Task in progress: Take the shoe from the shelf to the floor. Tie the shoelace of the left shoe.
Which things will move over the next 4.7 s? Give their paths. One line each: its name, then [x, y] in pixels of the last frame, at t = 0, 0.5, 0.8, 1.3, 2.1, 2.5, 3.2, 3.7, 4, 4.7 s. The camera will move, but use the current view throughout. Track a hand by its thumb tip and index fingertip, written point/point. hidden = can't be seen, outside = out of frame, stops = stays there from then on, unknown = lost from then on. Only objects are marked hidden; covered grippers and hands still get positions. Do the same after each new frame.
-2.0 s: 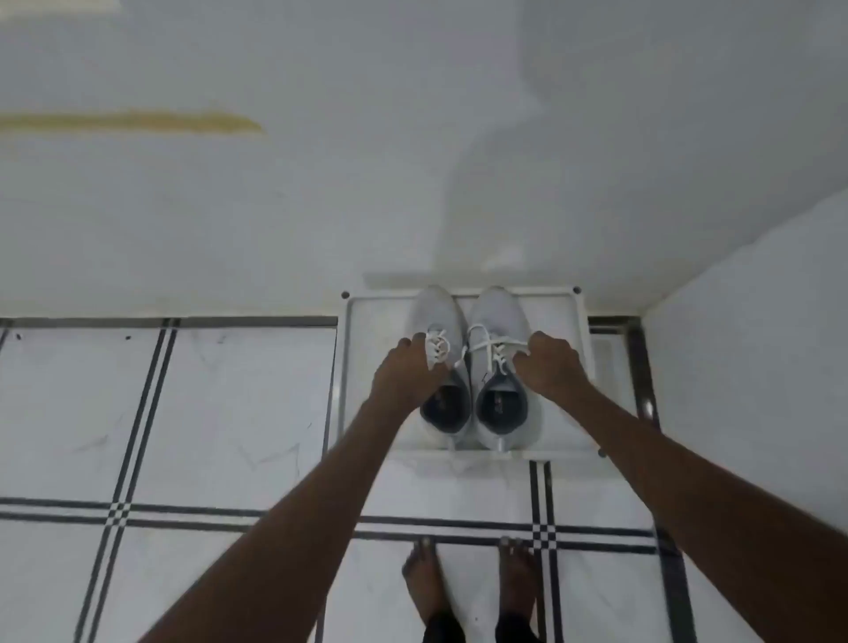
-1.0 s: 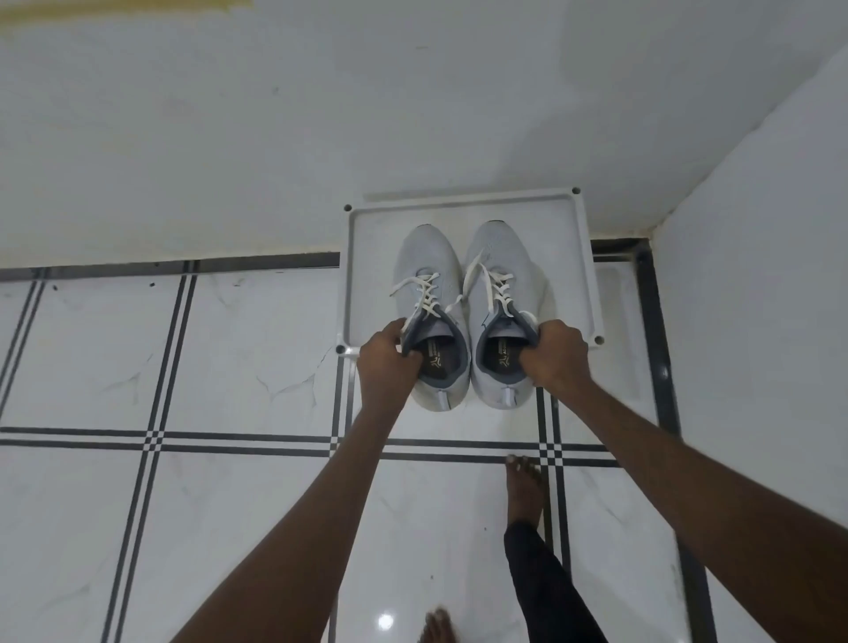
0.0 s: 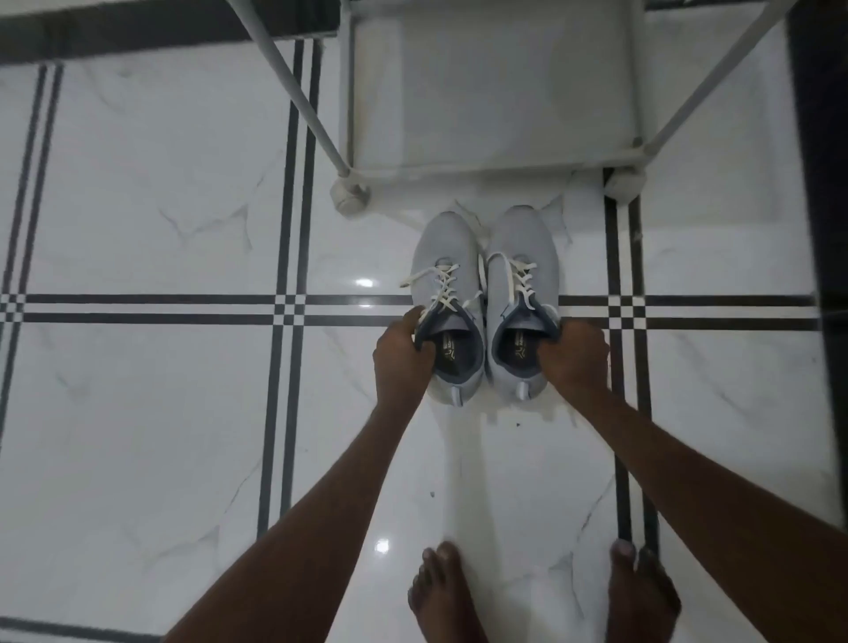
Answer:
grey sneaker with white laces: [448, 308] [398, 294] [392, 303] [372, 316] [370, 321] [368, 322] [370, 320] [367, 322] [370, 320] [362, 330]
grey sneaker with white laces: [522, 304] [515, 283] [504, 282] stops
left hand: [422, 349]/[428, 312] [378, 331]/[376, 294] [372, 336]/[372, 305] [365, 340]/[348, 315] [360, 324]/[356, 309] [354, 324]/[352, 320] [322, 335]/[337, 331] [326, 308]/[338, 339] [343, 308]/[341, 319] [363, 269]/[371, 283]
right hand: [547, 349]/[549, 349] [506, 296]/[550, 267] [413, 304]/[407, 295] [396, 309]/[399, 318] [394, 288]/[380, 279] [381, 278]/[378, 271] [415, 306]/[409, 310] [394, 292]/[405, 317] [390, 296]/[390, 304] [350, 245]/[343, 258]

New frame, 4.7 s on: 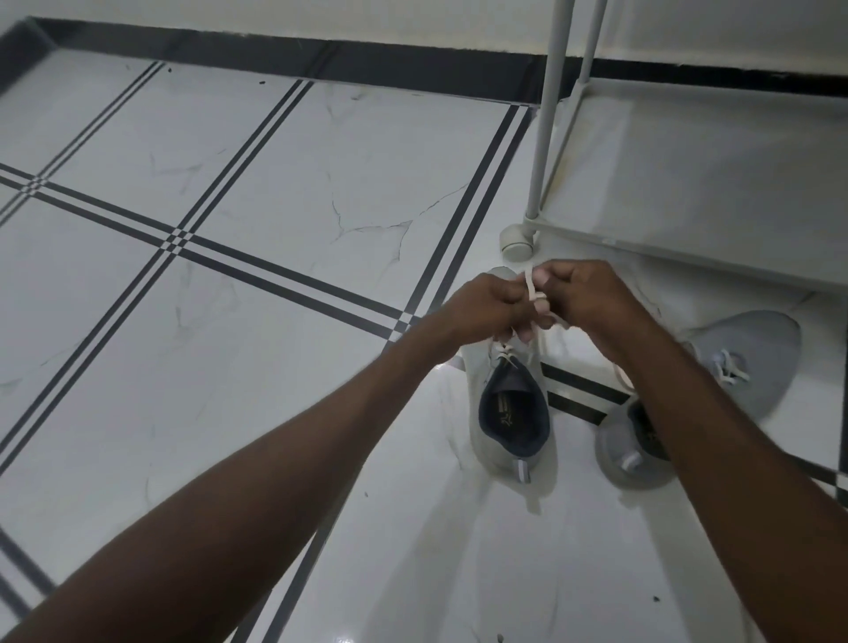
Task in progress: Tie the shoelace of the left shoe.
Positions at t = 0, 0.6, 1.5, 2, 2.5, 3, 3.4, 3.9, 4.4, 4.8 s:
left hand: [544, 303]/[540, 324] [497, 308]/[496, 310] [456, 324]/[442, 308] [480, 358]/[488, 352] [482, 362]/[488, 362] [445, 383]/[457, 392] [460, 374]/[460, 382] [511, 337]/[517, 335] [506, 349]/[505, 342] [519, 342]/[523, 352]
right hand: [535, 273]/[519, 284] [509, 321]/[496, 328] [526, 349]/[507, 336] [529, 360]/[525, 355] [528, 368]/[514, 355] [560, 391]/[545, 387] [550, 382]/[553, 391] [524, 342]/[520, 342] [520, 344]/[511, 331] [525, 347]/[513, 332]

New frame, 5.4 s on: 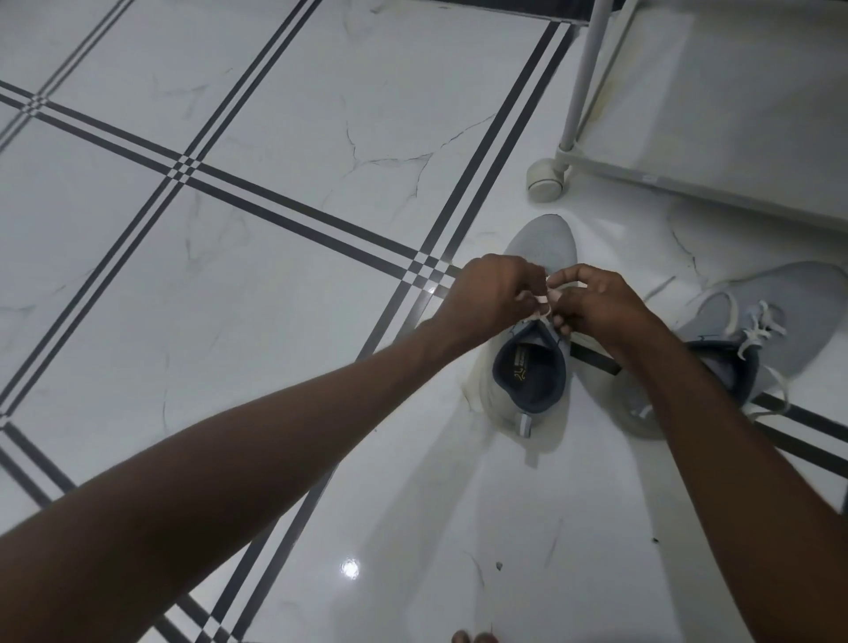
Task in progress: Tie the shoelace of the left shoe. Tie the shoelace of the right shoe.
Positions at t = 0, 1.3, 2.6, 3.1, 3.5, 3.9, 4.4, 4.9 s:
grey sneaker with white laces: [747, 337] [747, 337] [747, 337] [747, 337] [747, 337] [747, 337] [769, 354] [754, 376]
left hand: [539, 299]/[538, 298] [533, 298]/[535, 296] [487, 323]/[479, 323] [468, 330]/[474, 338] [475, 341]/[475, 347] [576, 284]/[577, 286] [687, 367]/[675, 341] [686, 337]/[688, 335]
right hand: [552, 296]/[548, 289] [549, 309]/[538, 306] [565, 300]/[566, 290] [568, 301]/[565, 293] [556, 301]/[543, 305] [610, 272]/[617, 286] [730, 383]/[764, 429] [778, 384]/[770, 385]

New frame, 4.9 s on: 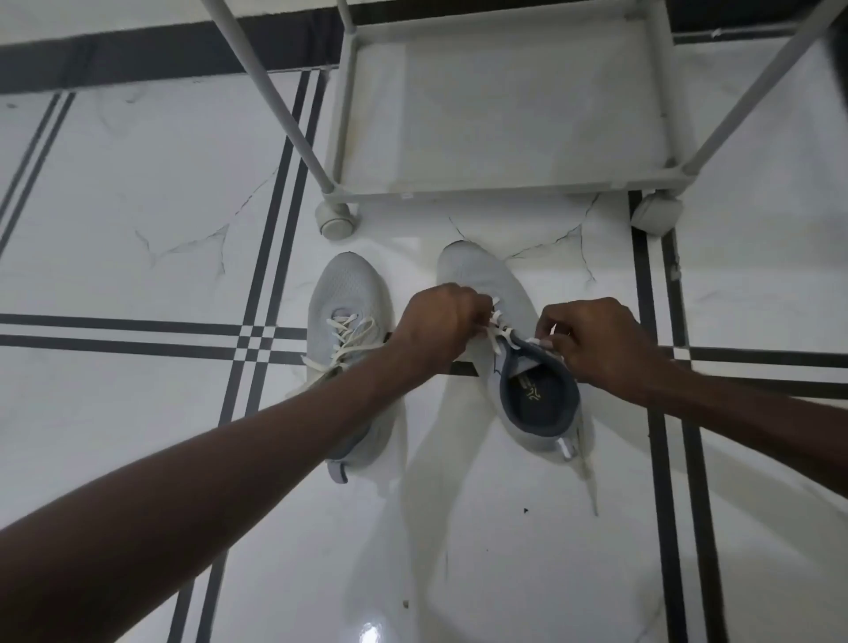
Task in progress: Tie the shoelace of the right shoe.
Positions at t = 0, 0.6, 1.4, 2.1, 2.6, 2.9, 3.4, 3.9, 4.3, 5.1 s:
left hand: [474, 323]/[477, 321] [449, 335]/[451, 329] [487, 322]/[489, 310] [521, 295]/[506, 306] [494, 292]/[498, 285] [503, 284]/[498, 285] [488, 292]/[489, 284] [470, 270]/[474, 278] [454, 309]/[421, 269] [471, 350]/[494, 337]
right hand: [549, 338]/[544, 341] [578, 341]/[579, 332] [555, 282]/[548, 287] [533, 282]/[516, 289] [528, 305]/[512, 311] [524, 295]/[515, 299] [588, 269]/[592, 277] [554, 296]/[549, 299] [562, 321]/[545, 306] [539, 347]/[528, 339]

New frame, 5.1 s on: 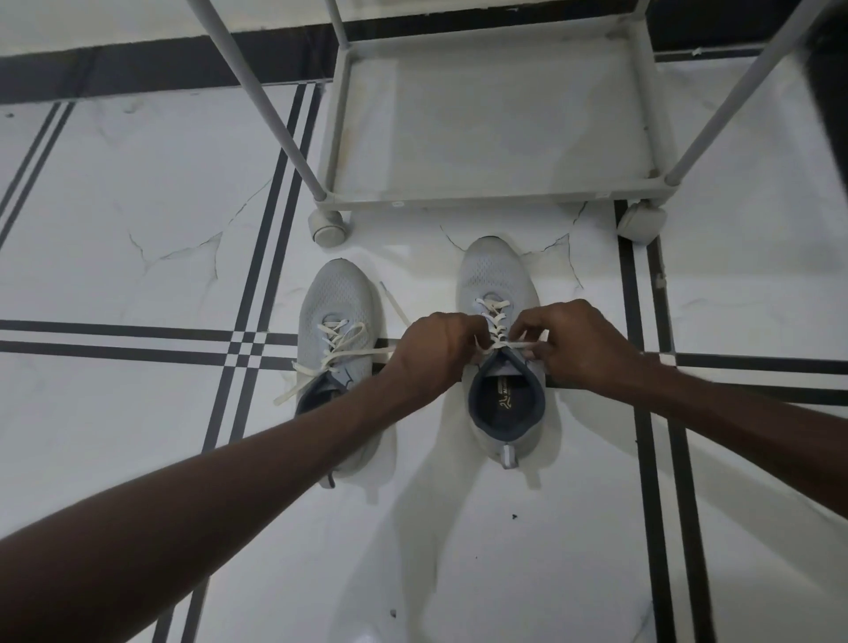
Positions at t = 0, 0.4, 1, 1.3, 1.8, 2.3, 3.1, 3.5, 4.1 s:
left hand: [460, 356]/[482, 343] [437, 356]/[454, 356] [443, 337]/[445, 344] [492, 309]/[497, 320] [487, 329]/[496, 317] [497, 326]/[508, 333] [501, 341]/[486, 334] [486, 334]/[488, 334] [476, 383]/[463, 362]
right hand: [527, 353]/[516, 344] [548, 369]/[544, 361] [535, 350]/[533, 355] [521, 340]/[513, 342] [501, 331]/[491, 318] [502, 336]/[493, 317] [516, 330]/[501, 336] [517, 340]/[513, 342] [526, 319]/[527, 315]

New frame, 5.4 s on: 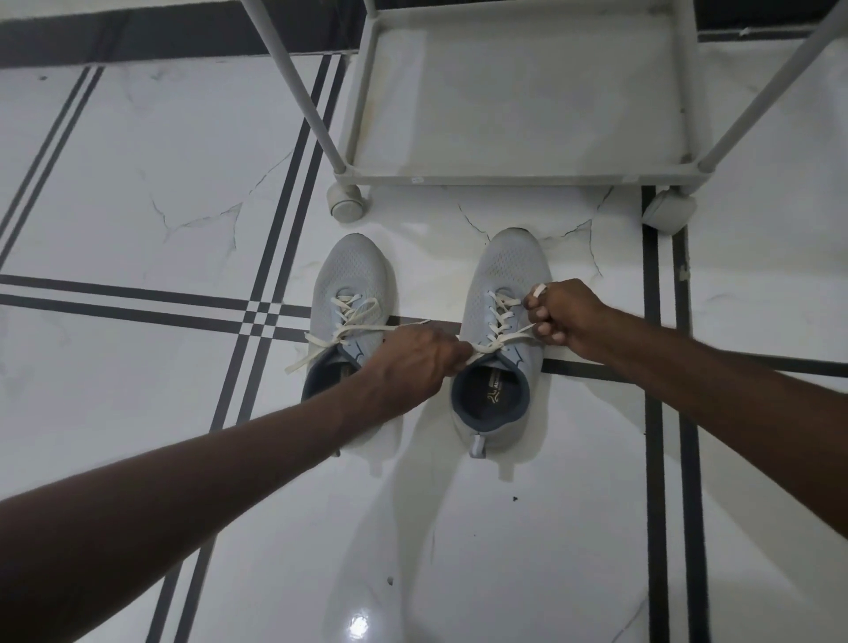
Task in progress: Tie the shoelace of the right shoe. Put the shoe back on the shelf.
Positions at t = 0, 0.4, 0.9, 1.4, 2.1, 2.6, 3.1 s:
grey sneaker with white laces: [347, 337] [347, 337] [355, 337] [383, 322] hidden hidden outside
grey sneaker with white laces: [501, 339] [498, 341] [494, 337] [489, 321] hidden hidden outside
left hand: [442, 360]/[453, 371] [451, 338]/[442, 336] [347, 381]/[341, 340] [366, 373]/[369, 317] unknown
right hand: [550, 306]/[534, 305] [519, 299]/[504, 287] [488, 378]/[520, 351] [508, 380]/[520, 340] unknown

